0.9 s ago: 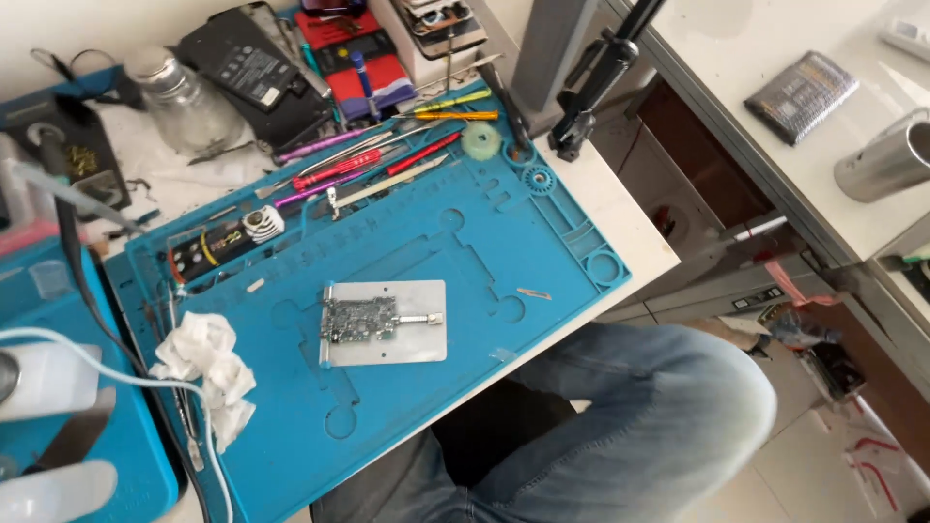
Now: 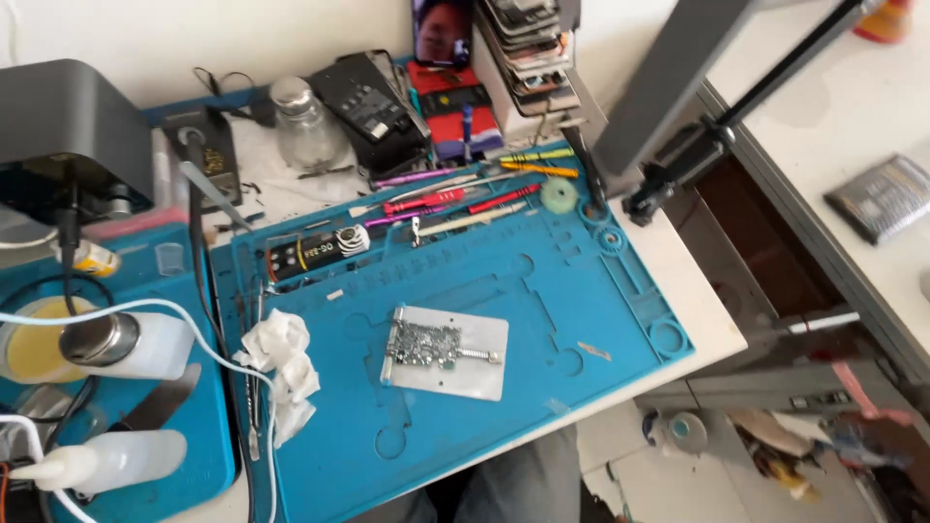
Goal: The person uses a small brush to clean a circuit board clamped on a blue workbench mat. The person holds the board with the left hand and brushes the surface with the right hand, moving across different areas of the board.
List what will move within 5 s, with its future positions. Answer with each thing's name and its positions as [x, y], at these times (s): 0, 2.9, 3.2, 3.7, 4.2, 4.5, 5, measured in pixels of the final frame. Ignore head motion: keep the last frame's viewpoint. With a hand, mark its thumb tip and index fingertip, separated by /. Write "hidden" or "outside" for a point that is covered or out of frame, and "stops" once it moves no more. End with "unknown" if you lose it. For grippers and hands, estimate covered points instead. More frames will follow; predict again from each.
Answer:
pale green toothbrush: hidden hidden hidden hidden [680, 374] [484, 331] [425, 290]

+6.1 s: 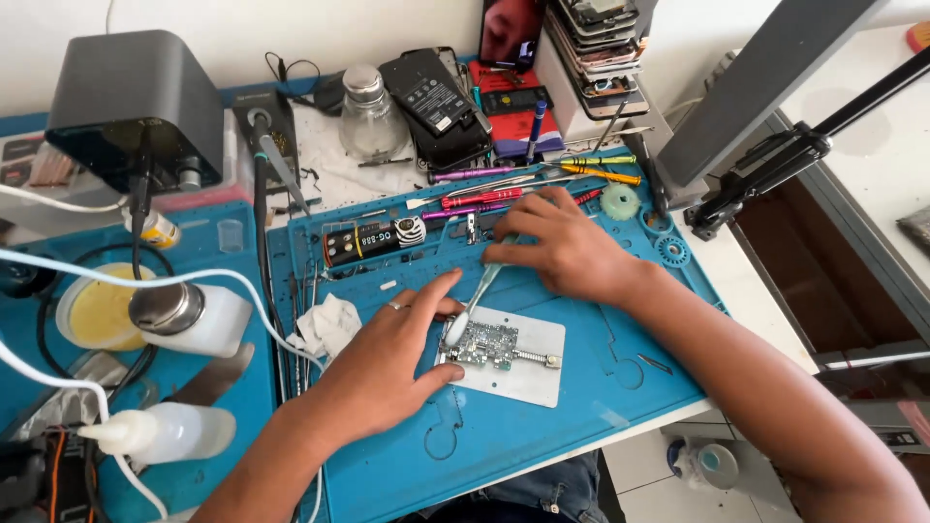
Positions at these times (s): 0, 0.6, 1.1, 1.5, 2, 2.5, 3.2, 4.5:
pale green toothbrush: [482, 285] [487, 277] [482, 295] [496, 273] [484, 289] [486, 303] [508, 272] [498, 335]
metal clamp holder with circuit board: [500, 354] [502, 356] [499, 355] [501, 357] [502, 356] [500, 357] [501, 356] [489, 385]
left hand: [461, 374]/[460, 273] [460, 378]/[457, 272] [459, 378]/[460, 276] [460, 380]/[459, 273] [460, 380]/[457, 273] [458, 382]/[459, 280] [452, 376]/[461, 292] [450, 388]/[472, 305]
right hand: [523, 237]/[488, 253] [542, 237]/[493, 247] [524, 247]/[484, 266] [538, 230]/[501, 246] [535, 249]/[484, 261] [530, 256]/[486, 273] [537, 228]/[503, 246] [516, 277]/[488, 303]

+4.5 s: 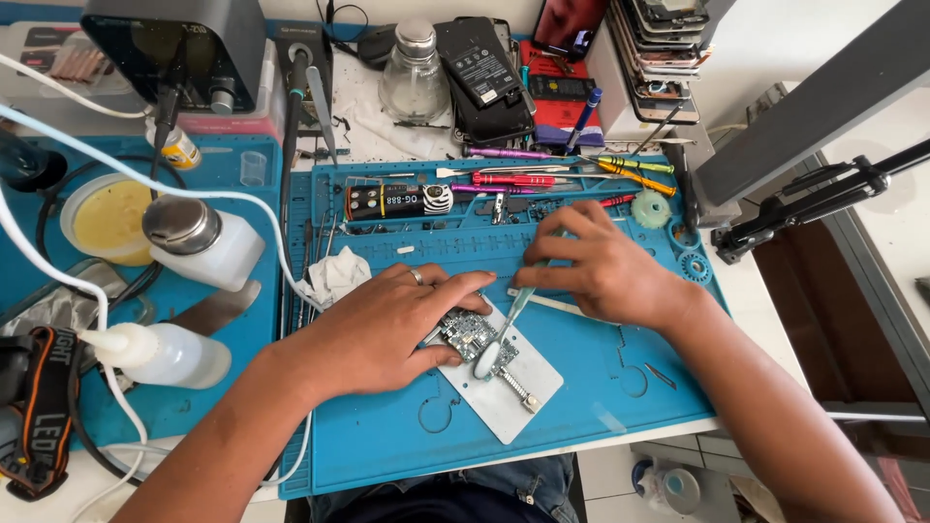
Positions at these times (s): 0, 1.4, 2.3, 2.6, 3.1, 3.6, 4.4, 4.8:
pale green toothbrush: [513, 315] [545, 281] [509, 268] [509, 262] [498, 287] [498, 297] [519, 268] [511, 301]
left hand: [457, 359]/[494, 278] [468, 391]/[503, 282] [473, 385]/[494, 273] stops
right hand: [542, 259]/[508, 281] [588, 238]/[545, 251] [569, 237]/[515, 241] [564, 225]/[517, 234] [557, 247]/[504, 254] [549, 253]/[506, 265] [563, 230]/[527, 241] [560, 249]/[519, 265]

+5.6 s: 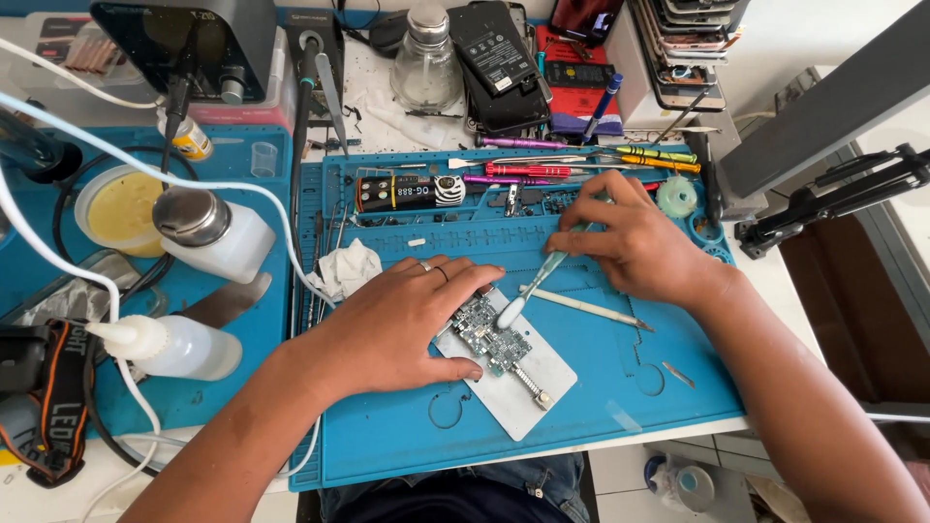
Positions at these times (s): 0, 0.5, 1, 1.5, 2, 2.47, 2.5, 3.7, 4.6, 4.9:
pale green toothbrush: [543, 273] [540, 298] [542, 297] [543, 284] [544, 304] [550, 275] [543, 284] [526, 262] [518, 277] [514, 285]
right hand: [585, 229]/[546, 244] [587, 248]/[534, 269] [589, 246]/[541, 267] [577, 240]/[541, 257] [578, 248]/[538, 276] [599, 236]/[545, 254] [601, 237]/[545, 253] [574, 226]/[536, 234] [563, 242]/[524, 250] [564, 248]/[520, 257]

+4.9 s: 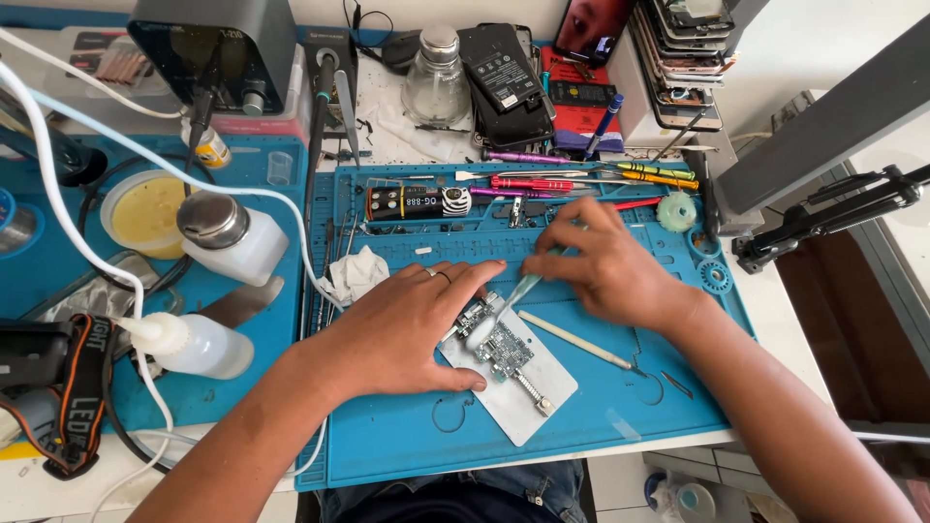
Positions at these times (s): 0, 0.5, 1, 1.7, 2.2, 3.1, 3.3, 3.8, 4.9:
pale green toothbrush: [517, 293] [532, 280] [525, 289] [529, 266] [512, 306] [529, 286] [532, 281] [541, 281] [530, 309]
left hand: [481, 392]/[502, 265] [481, 391]/[503, 269] [481, 391]/[500, 268] [480, 394]/[503, 267] [480, 392]/[501, 268] [476, 395]/[501, 270] [479, 394]/[501, 269] [478, 392]/[501, 272] [477, 391]/[500, 286]
right hand: [567, 258]/[524, 266] [583, 246]/[542, 253] [568, 256]/[531, 263] [580, 240]/[540, 241] [549, 275]/[517, 282] [586, 250]/[540, 258] [577, 249]/[538, 257] [581, 250]/[548, 255] [572, 268]/[531, 284]

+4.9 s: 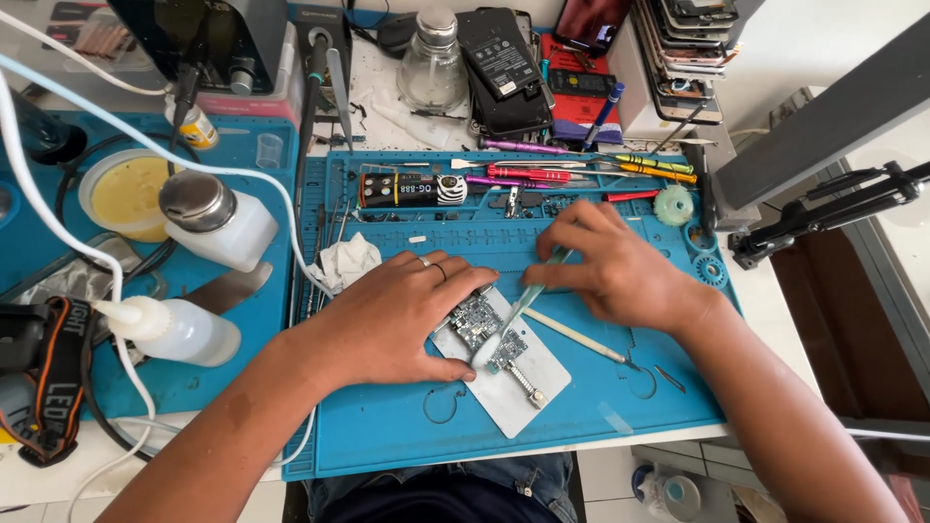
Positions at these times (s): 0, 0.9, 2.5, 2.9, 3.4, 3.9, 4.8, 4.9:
pale green toothbrush: [525, 301] [535, 293] [526, 297] [539, 287] [541, 293] [531, 307] [551, 298] [538, 312]
left hand: [469, 383]/[495, 277] [488, 342]/[502, 266] outside [534, 415]/[480, 279] [517, 377]/[473, 289] [512, 378]/[480, 296] stops
right hand: [568, 260]/[526, 276] [571, 255]/[538, 266] [576, 252]/[534, 266] [579, 253]/[547, 261] [591, 253]/[549, 263] [577, 269]/[534, 282] [588, 260]/[556, 273] [573, 271]/[542, 287]

